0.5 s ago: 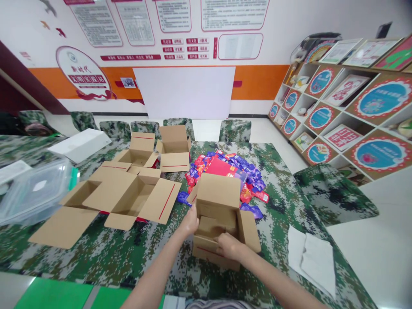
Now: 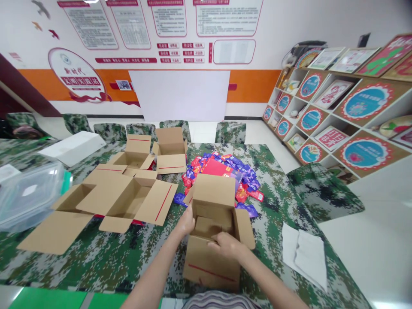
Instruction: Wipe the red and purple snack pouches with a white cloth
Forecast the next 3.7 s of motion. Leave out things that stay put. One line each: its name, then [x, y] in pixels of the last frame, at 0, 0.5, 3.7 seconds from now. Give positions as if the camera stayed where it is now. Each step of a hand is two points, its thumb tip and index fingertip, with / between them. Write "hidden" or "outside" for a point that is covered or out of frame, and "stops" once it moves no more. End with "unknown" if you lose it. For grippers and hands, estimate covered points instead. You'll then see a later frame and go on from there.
red printed cardboard box: [214, 225] [214, 225] [122, 158]
red printed cardboard box: [220, 170] [220, 170] [214, 185]

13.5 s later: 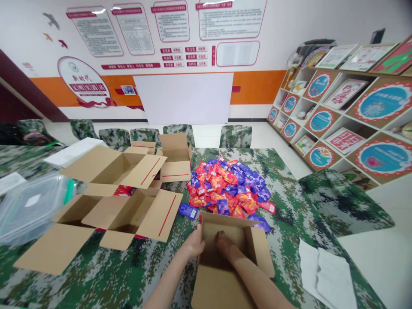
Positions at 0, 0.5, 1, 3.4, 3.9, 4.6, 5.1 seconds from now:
red printed cardboard box: [227, 249] [227, 247] [229, 242] [224, 241] [227, 240] [185, 210] [94, 229]

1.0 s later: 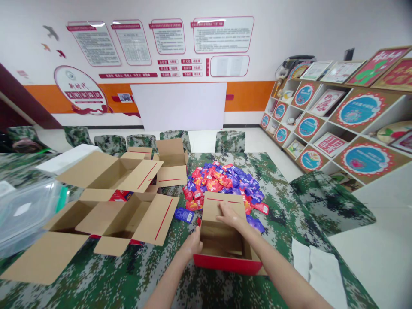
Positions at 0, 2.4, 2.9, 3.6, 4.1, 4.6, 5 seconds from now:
red printed cardboard box: [224, 241] [220, 241] [222, 240] [181, 210] [92, 230] [75, 227] [84, 219]
right hand: [219, 217]/[218, 207] [220, 248]/[220, 246] [217, 244]/[212, 237] [192, 245]/[188, 227] [121, 240]/[122, 222] [109, 220]/[105, 202] [118, 212]/[117, 197]

